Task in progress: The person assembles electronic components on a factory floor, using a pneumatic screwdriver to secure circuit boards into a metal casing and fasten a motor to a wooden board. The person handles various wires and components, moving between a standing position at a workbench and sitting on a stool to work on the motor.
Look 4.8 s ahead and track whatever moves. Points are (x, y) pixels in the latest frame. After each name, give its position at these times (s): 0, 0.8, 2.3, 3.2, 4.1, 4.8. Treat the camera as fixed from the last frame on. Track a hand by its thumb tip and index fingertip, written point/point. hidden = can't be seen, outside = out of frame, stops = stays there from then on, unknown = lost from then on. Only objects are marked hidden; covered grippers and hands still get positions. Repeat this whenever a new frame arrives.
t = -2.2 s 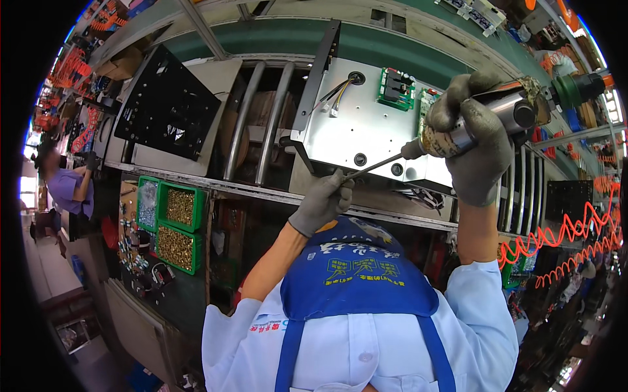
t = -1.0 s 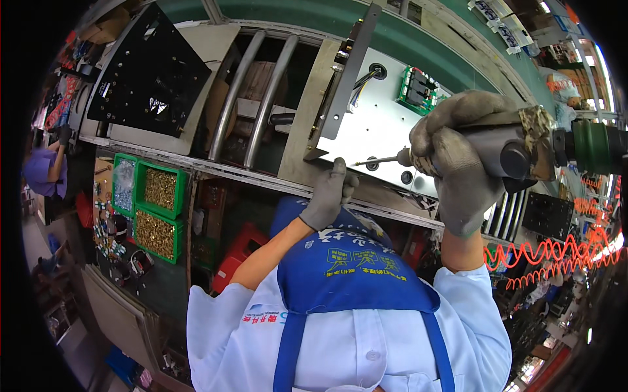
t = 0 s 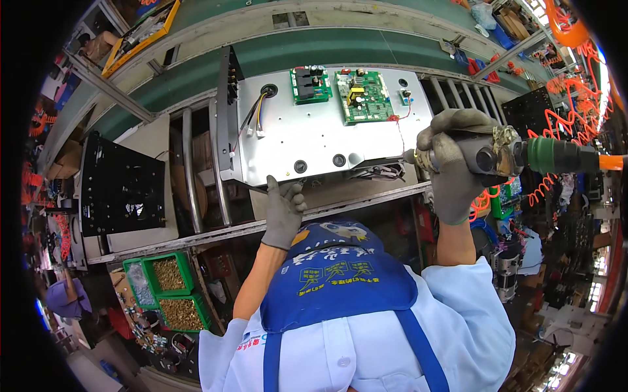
metal casing with circuit boards: (324, 122) (329, 127) (339, 90) (336, 87) (345, 112) (314, 133)
flat beige carrier board: (339, 191) (339, 191) hidden hidden (343, 177) (305, 209)
left hand: (268, 176)/(293, 184) (268, 177)/(292, 184) (218, 152)/(214, 146) (223, 155)/(217, 150) (259, 178)/(249, 189) (268, 175)/(251, 186)
right hand: (437, 136)/(450, 116) (441, 142)/(450, 123) outside outside (408, 219)/(410, 219) (321, 235)/(324, 235)

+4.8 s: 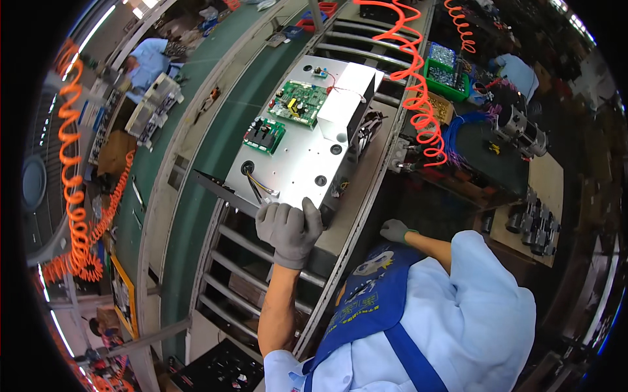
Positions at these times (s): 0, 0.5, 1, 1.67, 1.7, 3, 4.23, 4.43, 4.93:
metal casing with circuit boards: (302, 137) (308, 127) (329, 61) (336, 44) stops
flat beige carrier board: (351, 201) (336, 241) (334, 164) hidden hidden hidden hidden hidden hidden
silver compressor motor with red hose: (520, 223) (520, 223) (520, 223) (520, 223) (520, 223) (520, 229) (519, 243) (516, 257) (512, 260)
left hand: (305, 201)/(302, 220) (305, 183)/(300, 203) (324, 87)/(312, 94) (346, 156)/(341, 141) (344, 167)/(335, 155) (520, 220)/(521, 205) (518, 221)/(522, 205) (516, 222)/(520, 206) (493, 220)/(489, 213)
right hand: (383, 231)/(384, 230) (401, 253)/(402, 253) (421, 271)/(421, 270) (428, 311)/(426, 311) (426, 313)/(424, 312) (514, 216)/(512, 218) (529, 238)/(523, 237) (529, 252)/(525, 254) (531, 262)/(524, 266)

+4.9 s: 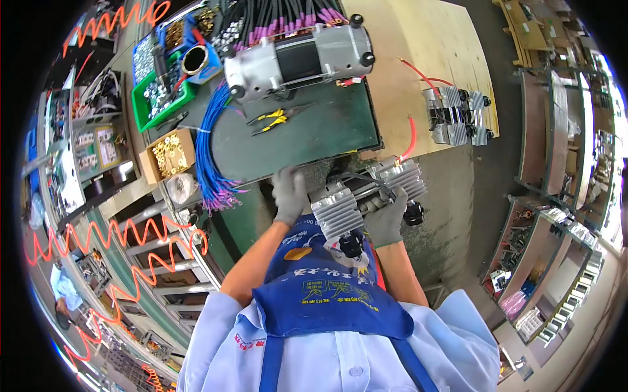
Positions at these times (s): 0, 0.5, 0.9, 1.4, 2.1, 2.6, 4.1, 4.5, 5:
silver compressor motor with red hose: (368, 199) (328, 167) (314, 156) (344, 122) (356, 99) (357, 89) (310, 104) (310, 95) (310, 95)
red plastic stool: (366, 270) (366, 270) (366, 270) (366, 270) (358, 287) (366, 281) hidden hidden hidden
left hand: (300, 175)/(294, 168) (288, 172)/(310, 164) (282, 172)/(302, 172) (278, 262)/(284, 259) (350, 282)/(347, 285) (352, 274)/(351, 280) (286, 220)/(288, 222) (282, 231)/(283, 232) (253, 211)/(254, 211)
right hand: (400, 186)/(388, 201) (361, 132)/(352, 143) (339, 103)/(335, 109) (347, 95)/(339, 73) (334, 59)/(339, 44) (339, 51)/(344, 36) (304, 65)/(299, 69) (319, 64)/(318, 62) (367, 73)/(363, 65)

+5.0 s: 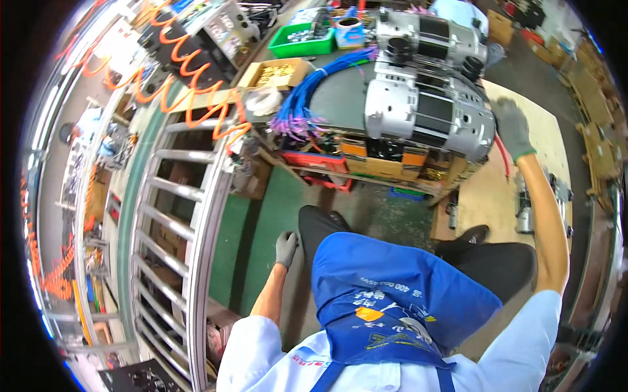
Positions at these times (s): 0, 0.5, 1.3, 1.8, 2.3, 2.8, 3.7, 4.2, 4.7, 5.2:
silver pneumatic driver with orange coiled hose: hidden (235, 139) (409, 249) (417, 249) (418, 250) (420, 252) (413, 249) stops
left hand: (293, 234)/(295, 235) (237, 129)/(229, 135) (399, 282)/(409, 279) (374, 156)/(368, 143) (378, 154)/(369, 144) (375, 143)/(369, 136) (379, 148)/(373, 142) (385, 154)/(378, 137) (380, 154)/(376, 137) (389, 155)/(387, 137)
right hand: (495, 113)/(492, 102) (465, 189)/(468, 176) (400, 245)/(395, 251) (406, 246)/(406, 248) (406, 248)/(407, 250) (409, 249)/(410, 251) (400, 249)/(400, 252) (404, 245)/(405, 246) (399, 249)/(398, 252) (404, 251)/(401, 254)

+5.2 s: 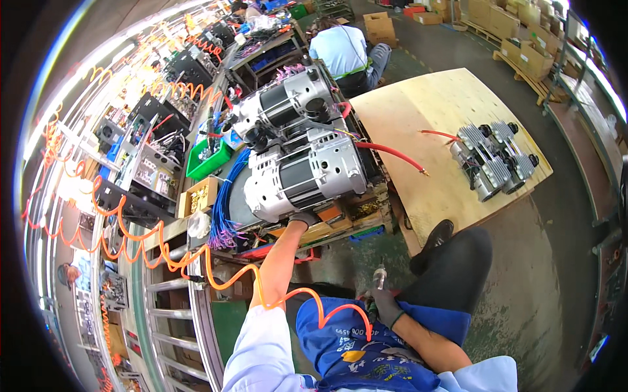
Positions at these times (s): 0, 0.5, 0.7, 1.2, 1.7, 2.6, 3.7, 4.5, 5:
silver pneumatic driver with orange coiled hose: (378, 288) (379, 285) (378, 286) (376, 285) (378, 286) (367, 276) (380, 272) (384, 258) (382, 255)
black rubber foot: hidden hidden hidden hidden hidden hidden (356, 212) (363, 196) (363, 194)
left hand: (322, 214)/(314, 199) (318, 211)/(314, 202) (308, 210)/(302, 198) (315, 210)/(311, 206) (317, 212)/(315, 208) (297, 214)/(304, 217) (352, 207)/(367, 210) (354, 194)/(373, 197) (313, 222)/(313, 221)
right hand: (368, 291)/(366, 295) (372, 284)/(368, 294) (368, 289)/(367, 295) (367, 290)/(367, 294) (371, 291)/(368, 295) (364, 303)/(364, 288) (375, 298)/(378, 281) (379, 274)/(381, 270) (378, 272)/(380, 268)

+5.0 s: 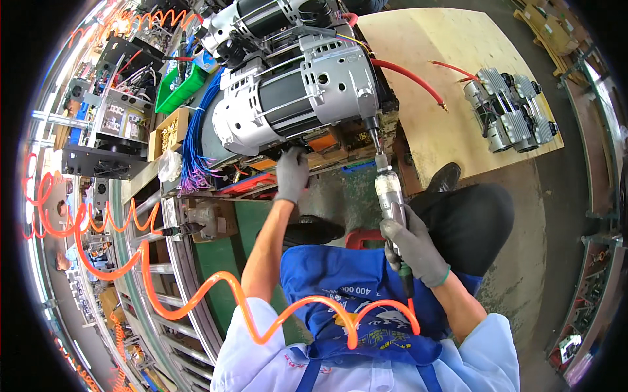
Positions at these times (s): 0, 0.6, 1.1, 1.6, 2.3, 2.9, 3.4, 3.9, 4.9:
silver pneumatic driver with orange coiled hose: (391, 203) (392, 202) (387, 230) (387, 234) (397, 203) (394, 206) (395, 200) (362, 237) (291, 225)
black rubber foot: hidden hidden (344, 156) (350, 144) (372, 104) (373, 101) stops
black rubber foot: hidden hidden hidden hidden hidden hidden (354, 153) (313, 162) (271, 155)
left hand: (303, 153)/(302, 151) (301, 145)/(293, 148) (341, 153)/(344, 145) (351, 153)/(357, 137) (361, 103)/(389, 106) (358, 97)/(388, 104) (353, 123)/(374, 114) (292, 143)/(318, 147) (258, 154)/(277, 156)
right hand: (386, 225)/(386, 219) (386, 221)/(386, 215) (382, 256)/(385, 243) (381, 264)/(384, 245) (386, 240)/(393, 226) (390, 235)/(387, 229) (394, 225)/(387, 221) (360, 266)/(362, 256) (283, 246)/(295, 239)

